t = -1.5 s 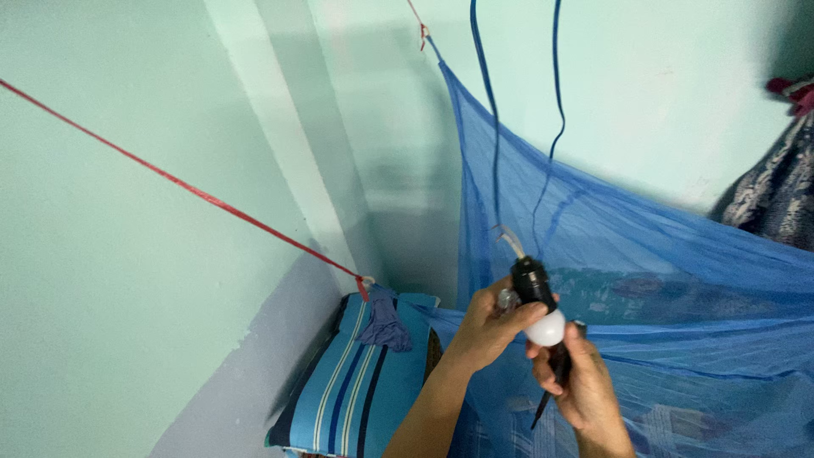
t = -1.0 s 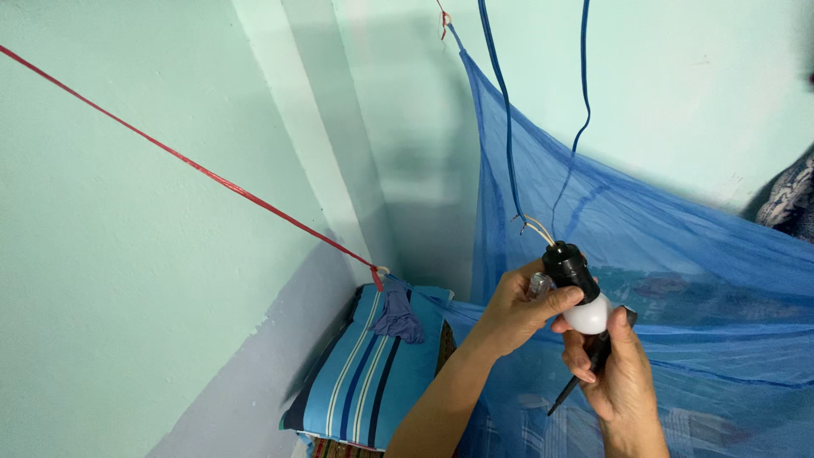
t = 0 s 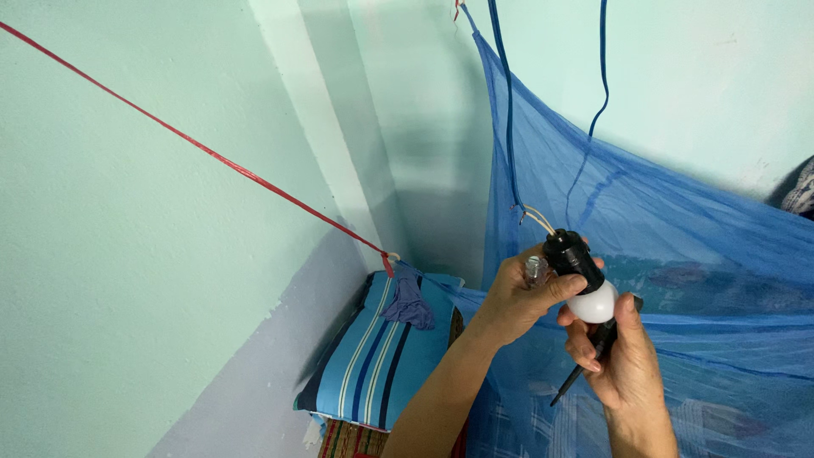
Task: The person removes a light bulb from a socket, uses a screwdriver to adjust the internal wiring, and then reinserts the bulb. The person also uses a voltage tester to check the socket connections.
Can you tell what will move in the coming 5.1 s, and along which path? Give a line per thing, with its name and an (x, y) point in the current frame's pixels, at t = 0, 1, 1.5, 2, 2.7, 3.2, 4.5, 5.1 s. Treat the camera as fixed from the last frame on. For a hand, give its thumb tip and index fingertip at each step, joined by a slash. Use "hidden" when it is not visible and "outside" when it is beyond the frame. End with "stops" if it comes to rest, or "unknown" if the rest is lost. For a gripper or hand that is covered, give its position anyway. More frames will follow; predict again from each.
white light bulb: (593, 300) (588, 301) (651, 331) (643, 323) (633, 327) (619, 324) (635, 313) (580, 288)
black corded bulb socket: (572, 258) (567, 259) (605, 277) (614, 279) (627, 284) (620, 284) (598, 269) (551, 253)
black screwdriver-style voltage tester: (598, 345) (594, 342) (685, 358) (673, 355) (664, 358) (650, 353) (663, 343) (613, 310)
clear-handled small screwdriver: (535, 268) (531, 272) hidden hidden hidden hidden (562, 282) (523, 273)
left hand: (577, 279)/(582, 248) (578, 278)/(587, 258) (618, 291)/(599, 257) unknown
right hand: (636, 298)/(578, 299) (628, 306)/(573, 319) (689, 345)/(640, 316) (669, 339)/(635, 308) (666, 343)/(623, 309) (649, 337)/(613, 308) (640, 332)/(626, 311) (599, 290)/(583, 272)

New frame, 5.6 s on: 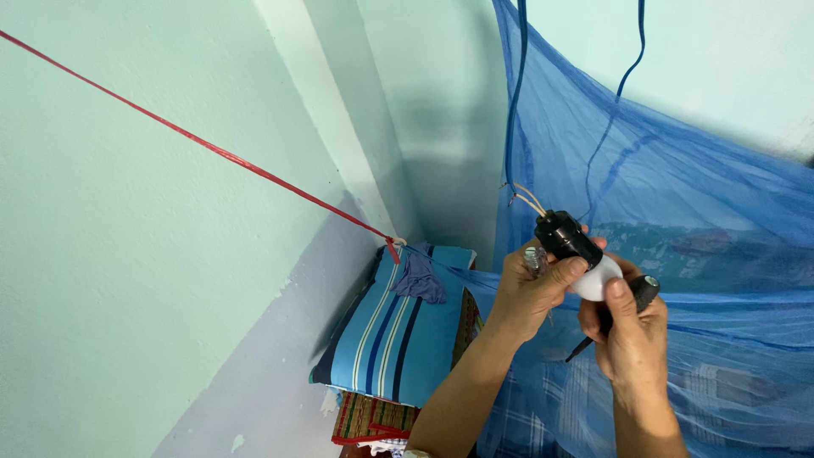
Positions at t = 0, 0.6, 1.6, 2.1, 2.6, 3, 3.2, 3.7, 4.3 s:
white light bulb: (596, 276) (600, 279) (594, 276) (594, 277) (592, 277) (587, 274) (585, 277) (561, 300) (548, 293)
black corded bulb socket: (567, 239) (570, 239) (562, 236) (561, 237) (560, 235) (554, 233) (544, 230) (540, 231) (536, 232)
black screwdriver-style voltage tester: (628, 303) (630, 307) (621, 309) (627, 307) (621, 310) (619, 306) (615, 312) (596, 331) (579, 328)
clear-handled small screwdriver: (534, 261) (536, 260) (530, 259) (532, 260) (529, 258) (525, 257) (520, 255) (517, 255) (509, 255)
left hand: (579, 260)/(584, 239) (579, 259)/(586, 238) (571, 255)/(577, 236) (570, 255)/(577, 237) (568, 254)/(578, 238) (562, 251)/(571, 237) (550, 247)/(562, 233) (540, 245)/(557, 233) (535, 243)/(552, 236)
right hand: (618, 280)/(595, 259) (626, 286)/(600, 259) (569, 289)/(613, 263) (597, 286)/(596, 256) (572, 293)/(609, 265) (582, 287)/(595, 257) (566, 295)/(601, 264) (538, 316)/(591, 292) (525, 310)/(575, 285)

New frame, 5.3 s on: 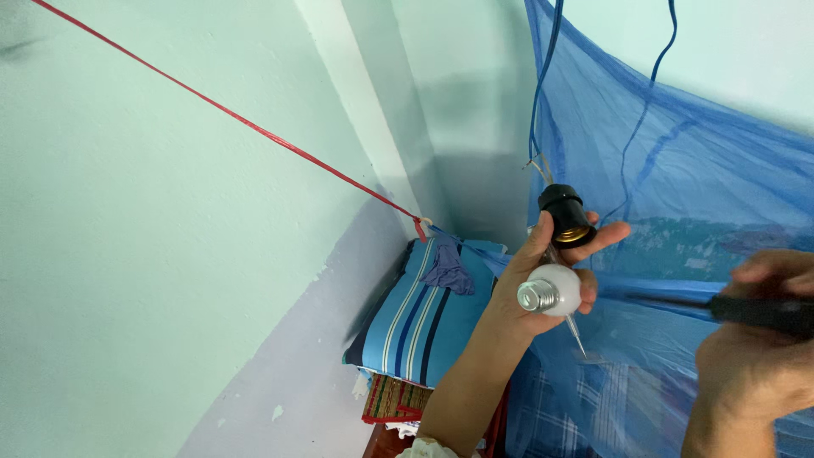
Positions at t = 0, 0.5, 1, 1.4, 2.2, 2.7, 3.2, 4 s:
white light bulb: (549, 291) (549, 288) (543, 276) (538, 279) (539, 272) (549, 270) (551, 253) (559, 259)
black corded bulb socket: (566, 215) (566, 213) (561, 202) (558, 203) (556, 199) (559, 196) (536, 185) (538, 191)
black screwdriver-style voltage tester: (744, 312) (692, 291) (658, 303) (653, 306) (657, 295) (663, 297) (741, 339) (671, 302)
clear-handled small screwdriver: (560, 286) (562, 287) (557, 277) (555, 281) (556, 278) (561, 271) (546, 254) (549, 256)
left hand: (533, 217)/(589, 224) (530, 210)/(587, 223) (523, 199)/(582, 206) (521, 202)/(582, 206) (517, 196)/(574, 203) (519, 193)/(576, 202) (513, 186)/(562, 194) (518, 194)/(561, 203)
right hand: (813, 332)/(758, 302) (695, 320)/(709, 278) (654, 328)/(673, 285) (649, 335)/(670, 292) (646, 325)/(675, 278) (646, 314)/(679, 279) (718, 341)/(745, 319) (680, 301)/(749, 274)

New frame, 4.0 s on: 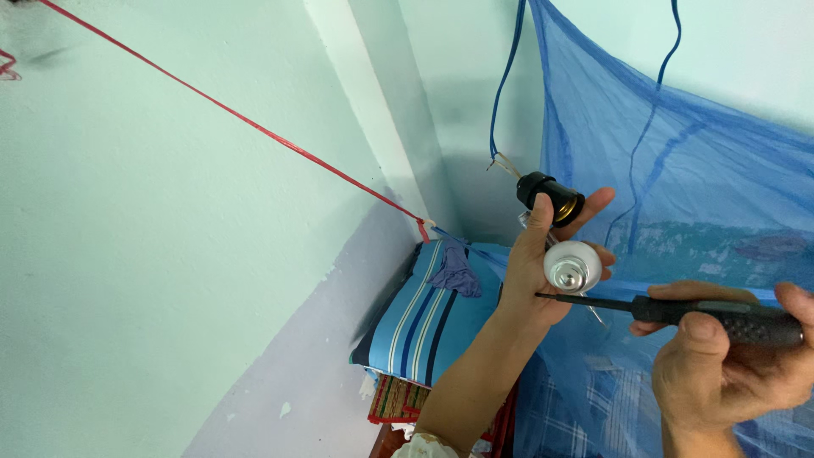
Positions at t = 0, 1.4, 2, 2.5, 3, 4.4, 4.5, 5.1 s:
white light bulb: (571, 267) (567, 261) (551, 269) (561, 312) (564, 299) (559, 316) (555, 311) (545, 286)
black corded bulb socket: (551, 198) (527, 198) (533, 202) (565, 227) (559, 220) (574, 233) (571, 232) (555, 218)
black screwdriver-style voltage tester: (687, 314) (680, 267) (711, 301) (704, 273) (721, 275) (698, 299) (695, 295) (750, 351)
clear-handled small screwdriver: (561, 265) (548, 256) (546, 267) (558, 289) (559, 280) (562, 291) (561, 287) (557, 280)
left hand: (530, 202)/(574, 211) (520, 204)/(563, 202) (512, 206)/(557, 203) (535, 228)/(585, 234) (535, 219)/(584, 233) (540, 233)/(589, 245) (538, 231)/(589, 242) (525, 215)/(572, 229)
right hand: (697, 314)/(770, 287) (709, 270)/(759, 248) (775, 315)/(769, 311) (725, 287)/(751, 274) (721, 295)/(735, 289) (699, 318)/(736, 310) (697, 320)/(741, 310) (725, 347)/(770, 341)

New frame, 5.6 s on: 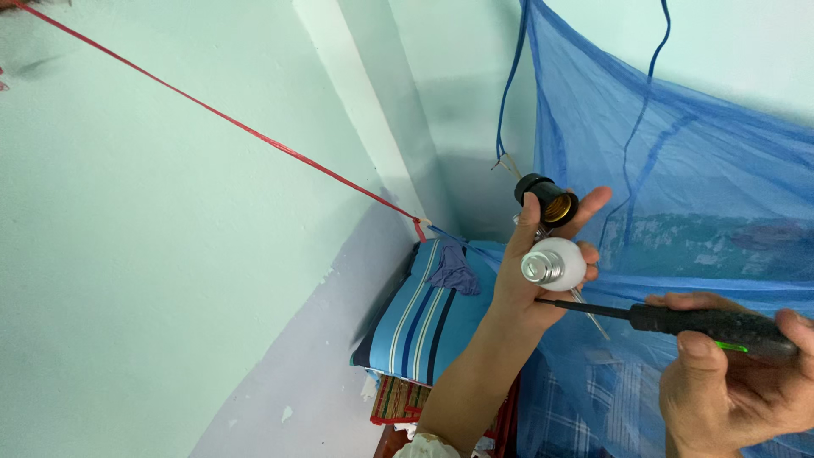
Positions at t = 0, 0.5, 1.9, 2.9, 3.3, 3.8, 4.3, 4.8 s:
white light bulb: (553, 265) (549, 287) (547, 300) (555, 267) (564, 271) (568, 286) (582, 305) (564, 302)
black corded bulb socket: (547, 200) (552, 214) (562, 225) (546, 202) (551, 204) (559, 212) (576, 220) (577, 222)
black screwdriver-style voltage tester: (687, 324) (734, 308) (671, 300) (723, 341) (693, 319) (754, 312) (714, 265) (710, 276)
clear-handled small screwdriver: (560, 267) (557, 277) (561, 294) (555, 267) (560, 270) (563, 275) (574, 277) (568, 282)
left hand: (518, 201)/(569, 205) (521, 215)/(571, 219) (523, 223)/(582, 232) (521, 204)/(568, 211) (525, 206)/(574, 208) (532, 214)/(581, 230) (549, 224)/(598, 236) (541, 218)/(598, 233)
right hand: (688, 329)/(758, 322) (719, 313)/(784, 312) (658, 312)/(731, 320) (709, 336)/(786, 330) (677, 323)/(763, 312) (728, 306)/(765, 304) (704, 270)/(714, 270) (701, 270)/(719, 265)

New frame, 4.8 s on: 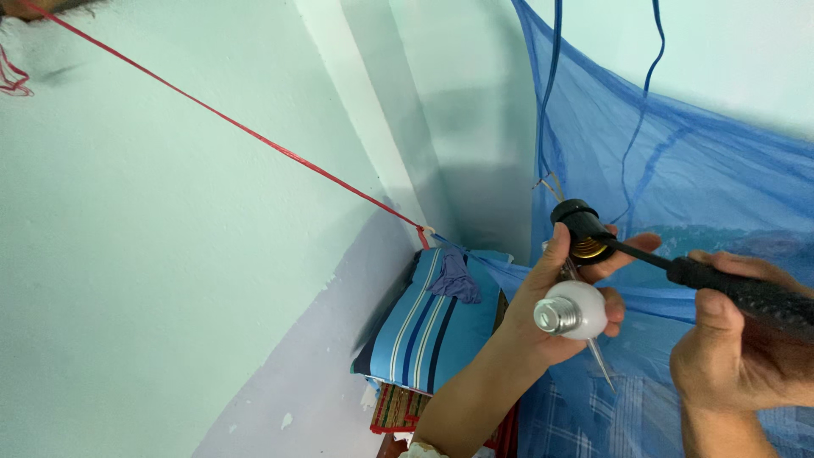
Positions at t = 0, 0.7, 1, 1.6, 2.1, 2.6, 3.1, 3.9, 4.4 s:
white light bulb: (571, 310) (611, 230) (602, 233) (568, 276) (570, 298) (596, 303) (596, 299) (608, 322) (675, 317)
black corded bulb socket: (584, 230) (619, 144) (607, 155) (574, 202) (585, 221) (623, 227) (596, 220) (602, 239) (598, 245)
black screwdriver-style voltage tester: (719, 286) (756, 216) (740, 222) (692, 259) (704, 291) (742, 314) (790, 347) (648, 347) (716, 353)
clear-handled small screwdriver: (575, 290) (608, 221) (597, 223) (565, 258) (571, 277) (604, 287) (582, 265) (580, 270) (582, 299)
left hand: (548, 226)/(605, 241) (579, 142)/(644, 164) (578, 149)/(629, 187) (547, 201)/(598, 210) (557, 221)/(607, 227) (592, 223)/(645, 239) (579, 228)/(619, 232) (592, 251)/(621, 259) (592, 255)/(618, 262)
right hand: (710, 280)/(727, 275) (735, 219)/(772, 203) (729, 228)/(746, 219) (678, 261)/(731, 258) (685, 295)/(770, 307) (715, 313)/(777, 317) (750, 350)/(784, 347) (591, 339)/(628, 306) (648, 337)/(687, 304)

